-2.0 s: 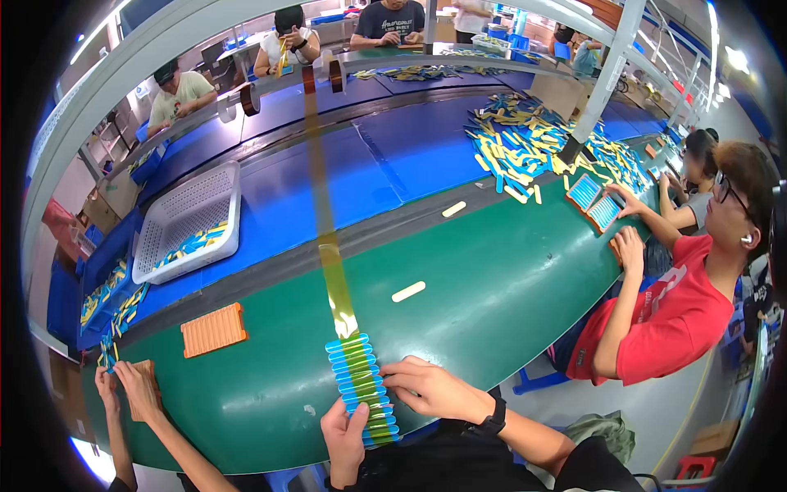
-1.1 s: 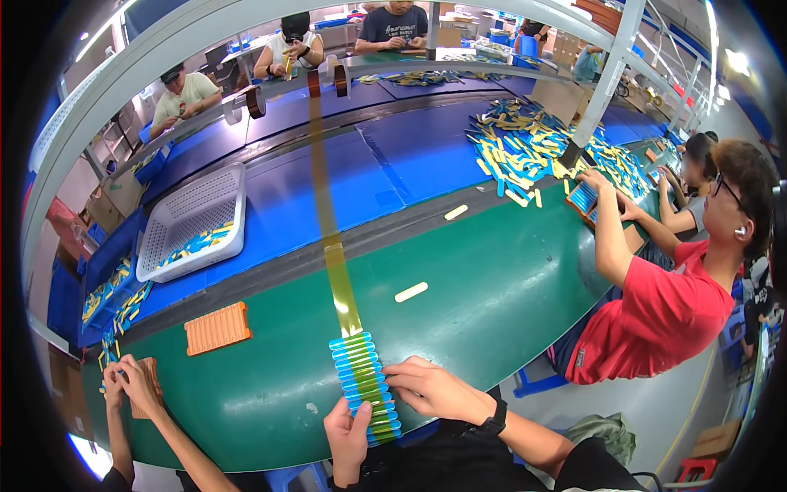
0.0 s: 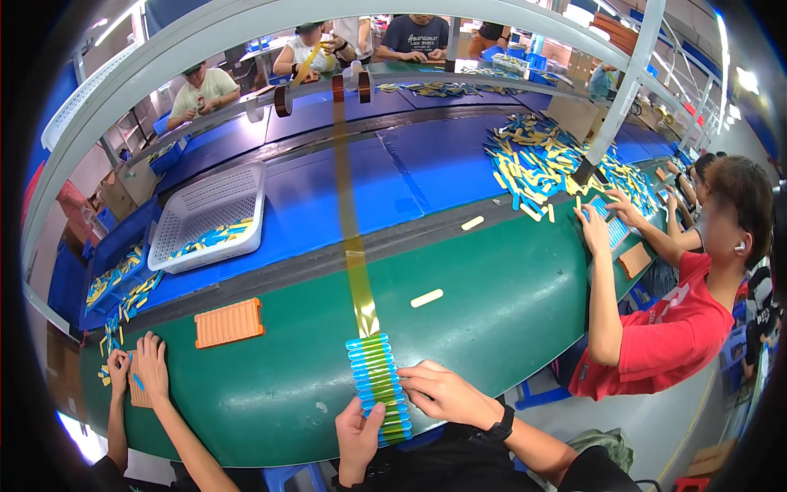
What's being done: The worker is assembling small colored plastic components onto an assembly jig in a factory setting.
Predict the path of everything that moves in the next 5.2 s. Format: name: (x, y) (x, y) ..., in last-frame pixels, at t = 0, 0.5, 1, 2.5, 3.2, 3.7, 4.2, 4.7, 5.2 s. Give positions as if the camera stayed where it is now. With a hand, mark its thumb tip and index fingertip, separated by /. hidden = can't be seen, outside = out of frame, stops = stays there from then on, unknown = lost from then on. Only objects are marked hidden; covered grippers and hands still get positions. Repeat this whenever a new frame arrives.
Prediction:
taped strip of blue plastic pieces: (379, 389) (379, 388) (379, 388) (379, 389) (380, 387) (388, 385) (386, 388) (392, 441) (402, 439)
orange slotted jig tray: hidden hidden hidden (570, 236) (570, 236) (453, 276) (440, 354) (416, 369) (417, 368)
length of yellow translucent tape: (355, 255) (355, 256) (354, 256) (355, 259) (357, 260) (363, 255) (357, 258) (356, 282) (365, 288)
left hand: (379, 406)/(381, 391) (381, 405)/(382, 390) (380, 405)/(383, 391) (382, 405)/(383, 390) (382, 403)/(384, 388) (380, 395)/(388, 377) (367, 322)/(379, 323) (392, 432)/(394, 425) (397, 435)/(403, 428)

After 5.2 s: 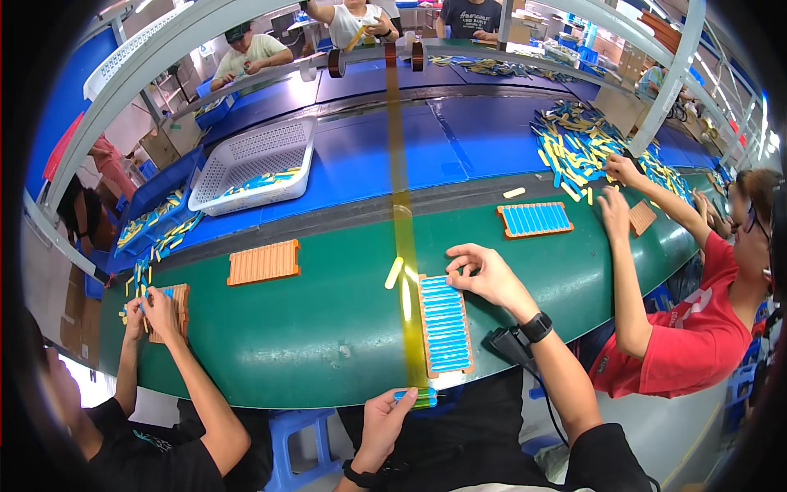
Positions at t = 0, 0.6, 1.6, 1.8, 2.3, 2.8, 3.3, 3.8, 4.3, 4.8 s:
taped strip of blue plastic pieces: (418, 397) (443, 400) (454, 396) (458, 395) (459, 397) (458, 395) (450, 376) (438, 331) (380, 327) (408, 334)
orange slotted jig tray: (445, 325) (446, 324) (438, 332) (438, 332) (438, 332) (438, 332) (438, 332) (444, 325) (450, 317) (572, 274)
length of yellow translucent tape: (405, 240) (421, 237) (425, 239) (428, 242) (433, 245) (432, 242) (429, 229) (414, 218) (390, 210) (404, 211)
left hand: (413, 392)/(421, 387) (434, 391)/(447, 391) (442, 387)/(456, 388) (444, 386)/(459, 387) (445, 387)/(459, 395) (445, 386)/(460, 390) (442, 382)/(457, 385) (434, 358)/(449, 353) (372, 363)/(388, 356) (408, 354)/(417, 333)
right hand: (449, 283)/(449, 255) (468, 290)/(464, 246) (466, 322)/(454, 285) (464, 363)/(444, 342) (470, 380)/(444, 353) (455, 322)/(434, 292) (448, 280)/(435, 253) (484, 303)/(481, 291) (423, 373)/(426, 339) (535, 272)/(560, 259)

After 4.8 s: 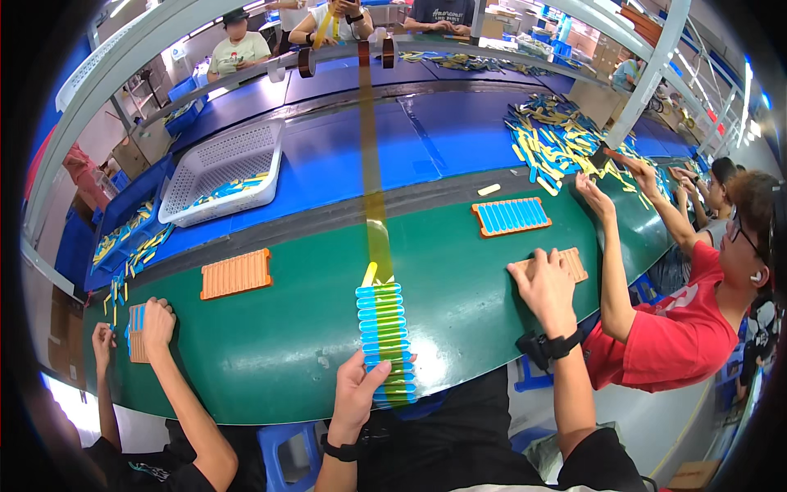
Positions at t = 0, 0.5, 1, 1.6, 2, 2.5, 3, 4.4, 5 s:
taped strip of blue plastic pieces: (386, 342) (379, 344) (355, 339) (376, 345) (383, 347) (380, 348) (391, 346) (395, 350) (388, 345)
orange slotted jig tray: (551, 271) (574, 270) stops
orange slotted jig tray: (512, 216) (507, 218) (451, 259) (450, 283) (443, 284) stops
length of yellow translucent tape: (375, 215) (372, 215) (344, 204) (361, 205) (369, 206) (363, 216) (369, 215) (376, 206) (369, 208)
white-handled knife: hidden hidden hidden (664, 390) (643, 377) (614, 360) (465, 314) hidden (438, 275)
left hand: (388, 363)/(395, 341) (373, 355)/(383, 340) (349, 349)/(347, 336) (366, 350)/(364, 330) (375, 353)/(370, 334) (367, 347)/(367, 336) (376, 291)/(373, 275) (384, 296)/(378, 275) (374, 283)/(368, 261)
right hand: (513, 270)/(538, 256) (523, 233)/(515, 199) (465, 284)/(474, 244) (451, 323)/(480, 283) (632, 378)/(664, 352) (612, 378)/(613, 353) (465, 314)/(458, 296) (430, 302)/(412, 293) (431, 282)/(433, 281)

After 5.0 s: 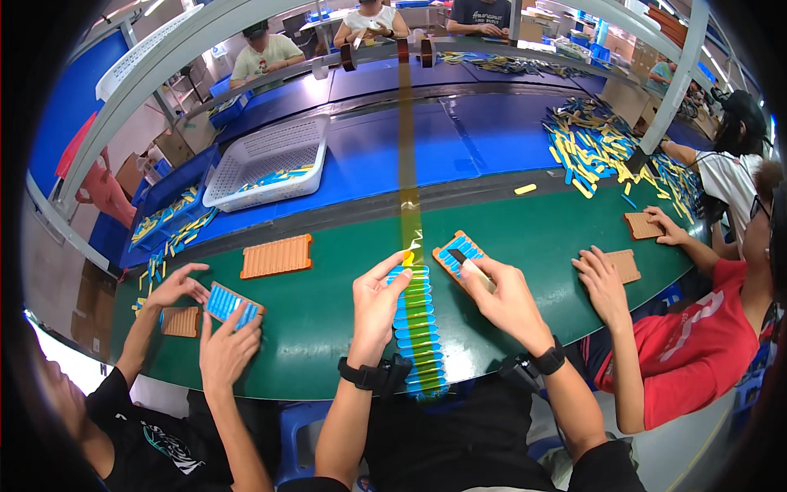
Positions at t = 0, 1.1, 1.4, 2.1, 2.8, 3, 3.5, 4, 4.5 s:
taped strip of blue plastic pieces: (418, 332) (435, 393) hidden hidden hidden hidden hidden hidden hidden
length of yellow translucent tape: (409, 203) (432, 198) (439, 202) (438, 223) stops
white-handled knife: (471, 267) (463, 229) (468, 233) (469, 327) (481, 320) (471, 316) (566, 276) stops
left hand: (409, 271)/(405, 251) (441, 412)/(444, 406) unknown
right hand: (464, 273)/(466, 273) (449, 237)/(453, 254) (454, 244)/(460, 259) (461, 334)/(470, 338) (469, 334)/(490, 333) (460, 333)/(482, 328) (561, 290)/(573, 268) (527, 397)/(524, 394) (482, 367)/(481, 362)

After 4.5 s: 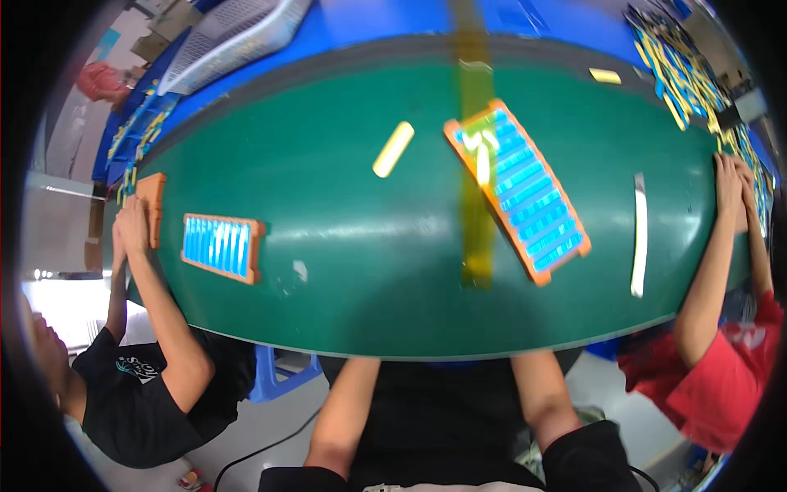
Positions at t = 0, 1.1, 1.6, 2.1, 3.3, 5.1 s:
blue bin of taped strips: hidden (453, 363) (426, 348) (443, 353) outside hidden
right hand: (497, 306)/(498, 298) (424, 199)/(422, 195) (497, 278)/(496, 274) (525, 314)/(523, 296) (560, 454)/(558, 441) outside

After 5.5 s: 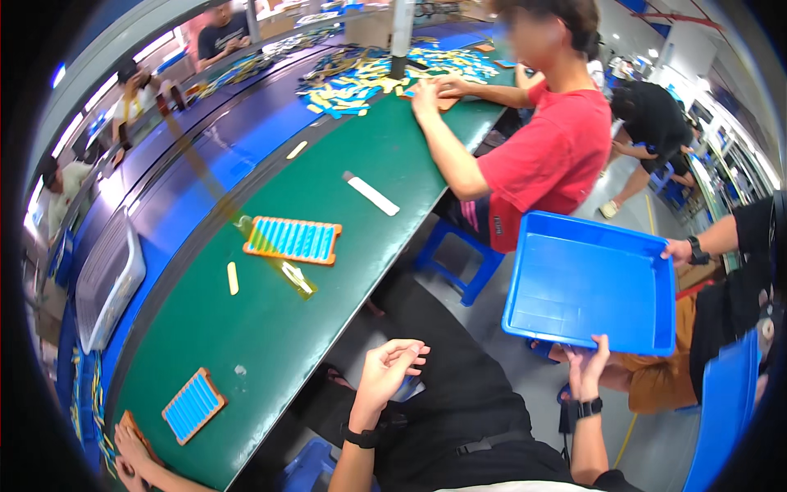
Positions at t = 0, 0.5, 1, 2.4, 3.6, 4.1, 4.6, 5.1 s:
empty blue plastic bin: (590, 285) (495, 343) (391, 338) hidden (409, 382) (397, 381) (385, 380) (354, 367)
left hand: (416, 347)/(423, 341) (424, 361)/(413, 325) (349, 397)/(331, 374) (379, 377)/(367, 386) (424, 377)/(418, 386) (453, 391)/(447, 390) (398, 360)/(390, 362) (313, 425)/(309, 414)
right hand: (597, 336)/(589, 330) (532, 374)/(519, 369) (423, 323)/(416, 326) (381, 330)/(383, 330) (404, 334)/(398, 337) (474, 356)/(475, 359) (470, 338)/(467, 332) (431, 277)/(420, 272)

